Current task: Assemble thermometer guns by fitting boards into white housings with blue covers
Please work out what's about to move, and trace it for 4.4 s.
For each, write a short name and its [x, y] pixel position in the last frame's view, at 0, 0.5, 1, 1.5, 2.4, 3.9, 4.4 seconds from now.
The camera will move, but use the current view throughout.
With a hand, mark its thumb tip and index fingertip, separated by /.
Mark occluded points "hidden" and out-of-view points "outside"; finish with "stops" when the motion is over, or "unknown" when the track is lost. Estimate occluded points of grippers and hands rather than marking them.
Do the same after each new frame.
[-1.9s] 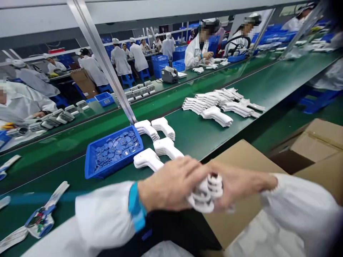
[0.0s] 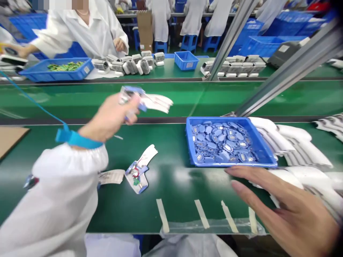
thermometer half with circuit board: [142, 100] [234, 244] [208, 196] [207, 200] [210, 209] hidden [206, 211]
white housing shell: hidden [286, 183] [286, 183] [286, 183] [305, 190] hidden [206, 203]
left hand: [142, 95]/[143, 100] outside/[242, 243] [207, 197]/[203, 193] [205, 195]/[199, 193] [209, 208]/[205, 203] [216, 224]/[215, 214] [218, 216]/[206, 206]
right hand: [242, 187]/[235, 174] [261, 252]/[252, 248] [244, 206]/[243, 210] [314, 209]/[310, 199] [306, 211]/[310, 191] [198, 192]/[212, 217] [210, 182]/[209, 197]

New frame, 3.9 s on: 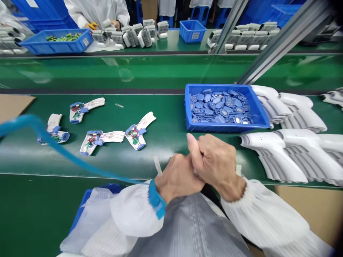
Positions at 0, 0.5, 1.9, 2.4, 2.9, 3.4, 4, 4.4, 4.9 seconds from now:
thermometer half with circuit board: hidden [196, 157] [210, 123] [218, 124] [225, 131] [222, 144] [204, 151] [191, 155] [169, 152]
white housing shell: hidden [196, 154] [205, 128] [214, 127] [222, 133] [220, 146] [200, 155] [191, 158] [168, 154]
left hand: [203, 167]/[203, 162] [205, 162]/[196, 157] [201, 134]/[199, 128] [206, 135]/[208, 128] [212, 138]/[211, 133] [195, 127]/[186, 146] [175, 121]/[173, 140] [174, 123]/[173, 141] [154, 127]/[146, 137]
right hand: [187, 133]/[198, 155] [200, 129]/[198, 146] [214, 122]/[204, 119] [211, 128]/[202, 122] [219, 134]/[209, 123] [213, 155]/[207, 148] [186, 159]/[184, 162] [183, 161]/[184, 163] [185, 146]/[185, 137]

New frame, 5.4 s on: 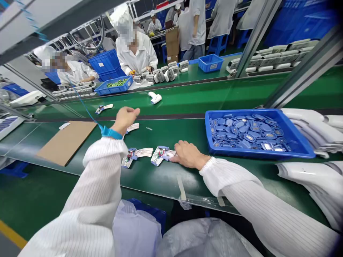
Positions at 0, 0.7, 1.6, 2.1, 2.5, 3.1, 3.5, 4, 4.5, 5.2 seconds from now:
thermometer half with circuit board: [163, 155] [229, 181] [228, 172] [221, 173] [211, 184] [208, 179] [210, 181] [212, 185] [218, 190] [227, 197]
white housing shell: [316, 176] [316, 176] outside [221, 177] [209, 185] [208, 177] [211, 179] [213, 182] [219, 189] [229, 199]
left hand: [140, 110]/[137, 113] [227, 185]/[226, 180] [224, 170]/[221, 169] [225, 175]/[220, 171] [219, 186]/[220, 184] [219, 181]/[219, 172] [217, 181]/[211, 171] [220, 183]/[215, 173] [221, 180]/[219, 172] [227, 207]/[222, 191]
right hand: [171, 157]/[176, 152] [241, 183]/[235, 184] [329, 195]/[342, 184] [224, 183]/[228, 170] [201, 155]/[212, 173] [211, 148]/[220, 169] [209, 149]/[218, 171] [209, 150]/[220, 173] [209, 154]/[220, 172] [260, 206]/[262, 219]

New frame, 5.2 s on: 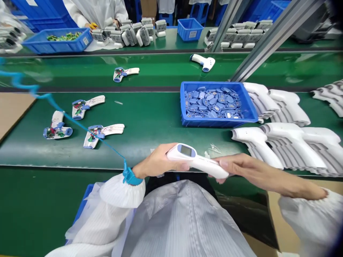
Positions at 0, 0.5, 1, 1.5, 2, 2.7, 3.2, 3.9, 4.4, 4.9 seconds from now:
thermometer half with circuit board: [194, 160] [197, 164] [194, 152] [195, 145] [192, 157] [171, 131] [167, 71] [132, 105] [186, 139] [193, 136]
thermometer half with circuit board: [124, 74] [124, 74] [124, 74] [124, 74] [124, 74] [124, 74] [180, 61] [152, 100] [142, 121] [142, 121]
white housing shell: [195, 163] [197, 167] [194, 155] [195, 145] [192, 157] [171, 130] [167, 71] [132, 105] [186, 141] [193, 136]
small blue cover: hidden hidden hidden hidden hidden hidden hidden [210, 128] [201, 134] [205, 133]
left hand: [193, 169]/[190, 157] [206, 178]/[197, 169] [202, 157]/[200, 156] [201, 152]/[197, 147] [203, 161]/[197, 154] [162, 138]/[165, 134] [178, 67]/[171, 65] [146, 103]/[139, 102] [192, 145]/[185, 142] [200, 142]/[192, 139]

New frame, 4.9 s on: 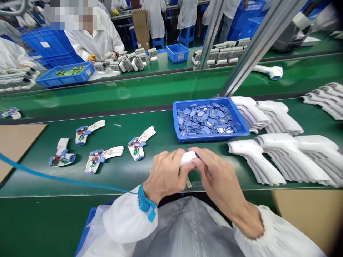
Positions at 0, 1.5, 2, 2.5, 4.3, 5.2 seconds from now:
thermometer half with circuit board: [187, 159] [116, 138] [119, 118] [121, 103] [160, 104] [160, 104]
thermometer half with circuit board: [139, 144] [139, 144] [152, 153] [180, 157] [190, 166] [186, 171]
white housing shell: [187, 159] [116, 138] [119, 118] [121, 103] [160, 104] [160, 104]
white housing shell: [253, 151] [253, 151] [253, 151] [253, 151] [267, 150] [192, 168]
small blue cover: [197, 156] hidden hidden [130, 104] hidden hidden
left hand: [194, 166]/[188, 161] [108, 115]/[109, 127] unknown
right hand: [198, 162]/[189, 154] [154, 145]/[148, 135] [158, 159]/[167, 160] [184, 168]/[188, 165] [260, 172]/[256, 158] [192, 177]/[192, 177]

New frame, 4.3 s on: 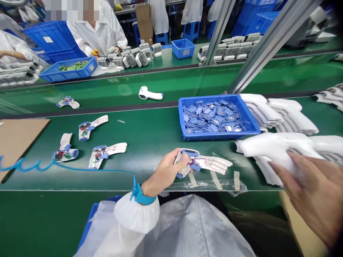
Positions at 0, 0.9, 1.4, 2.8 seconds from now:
thermometer half with circuit board: [197, 163] [191, 168] [195, 174] [160, 152]
white housing shell: [276, 147] [197, 165] [195, 177] [160, 151]
left hand: [190, 153]/[196, 156] [193, 171]/[187, 153] [199, 182]/[191, 169] [159, 158]/[153, 153]
right hand: [270, 169]/[266, 155] [199, 174]/[198, 174] [200, 181]/[194, 178] [192, 113]/[189, 112]

